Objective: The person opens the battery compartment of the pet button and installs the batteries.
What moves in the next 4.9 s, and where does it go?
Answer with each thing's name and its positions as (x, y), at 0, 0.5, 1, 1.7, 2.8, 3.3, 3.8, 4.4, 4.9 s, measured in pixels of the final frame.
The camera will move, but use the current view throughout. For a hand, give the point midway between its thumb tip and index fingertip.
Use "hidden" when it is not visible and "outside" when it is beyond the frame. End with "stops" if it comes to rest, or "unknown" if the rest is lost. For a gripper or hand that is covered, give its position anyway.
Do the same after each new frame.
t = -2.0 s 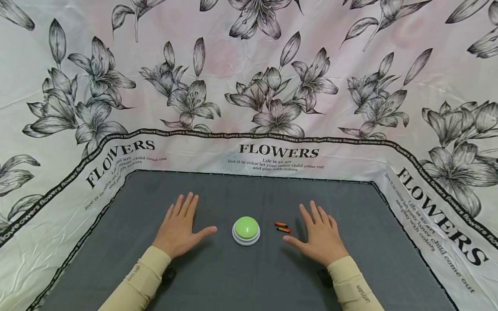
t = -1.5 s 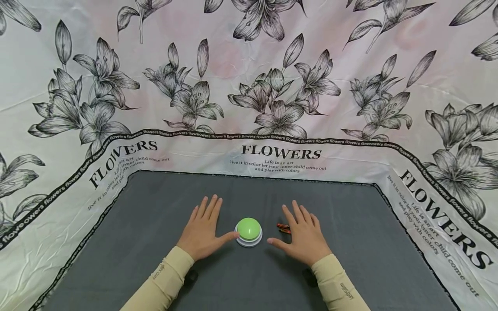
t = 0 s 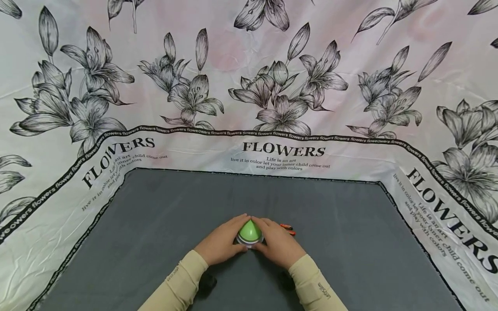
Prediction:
left hand: (254, 230) (256, 226) (253, 217) (254, 230) stops
right hand: (255, 230) (257, 227) (255, 224) (257, 223) (251, 239) (255, 242) stops

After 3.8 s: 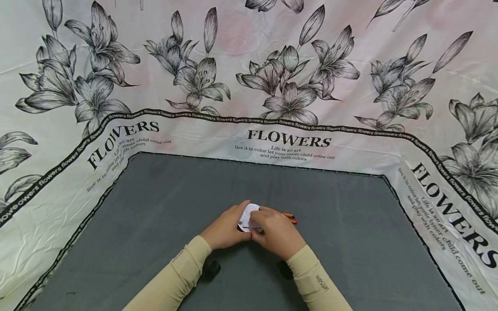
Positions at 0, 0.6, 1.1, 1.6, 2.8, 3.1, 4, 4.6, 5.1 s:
orange and black battery: (289, 215) (289, 215) (289, 215) (289, 215) (289, 215) (287, 214) (262, 217) (250, 220) (250, 219)
white battery cover: (249, 224) (248, 224) (248, 223) (277, 217) hidden hidden (320, 228) stops
right hand: (257, 227) (256, 229) (259, 227) (284, 221) (304, 220) (292, 215) (269, 218) (257, 220) (262, 220)

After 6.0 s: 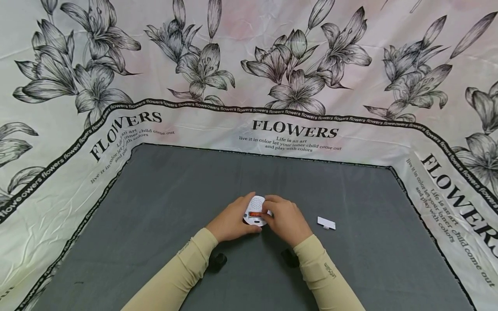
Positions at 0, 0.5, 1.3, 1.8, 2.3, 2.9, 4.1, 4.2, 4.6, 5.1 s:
orange and black battery: (295, 214) (295, 214) (295, 214) (293, 214) (287, 211) (255, 213) (259, 214) stops
right hand: (266, 215) (266, 214) (295, 215) (295, 215) (288, 212) (257, 215) (254, 212) (254, 213) stops

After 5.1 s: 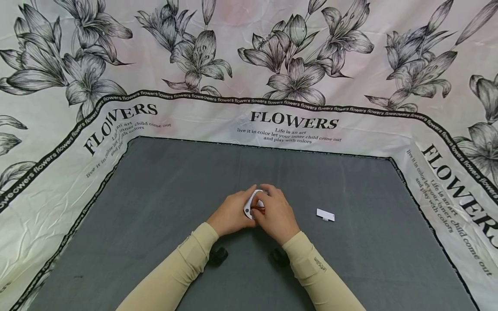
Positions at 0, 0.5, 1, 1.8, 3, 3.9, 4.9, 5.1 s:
white battery cover: (325, 215) (325, 215) (327, 215) (328, 215) (278, 208) (255, 211) stops
right hand: (256, 209) (259, 208) (306, 205) (331, 220) (284, 212) (264, 216) stops

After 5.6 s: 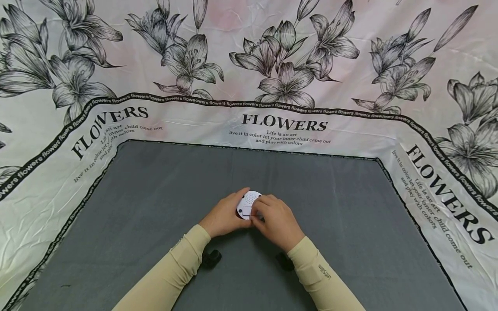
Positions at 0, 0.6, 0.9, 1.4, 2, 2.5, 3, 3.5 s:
green and white pet button: (249, 205) (249, 205) (249, 205) (250, 206) (252, 206) (255, 198) (256, 197) (253, 204)
left hand: (256, 203) (256, 204) (256, 204) (257, 205) (255, 203) (259, 192) (254, 201) (256, 201)
right hand: (256, 215) (259, 212) (260, 212) (260, 212) (265, 199) (267, 193) (266, 200) (263, 211)

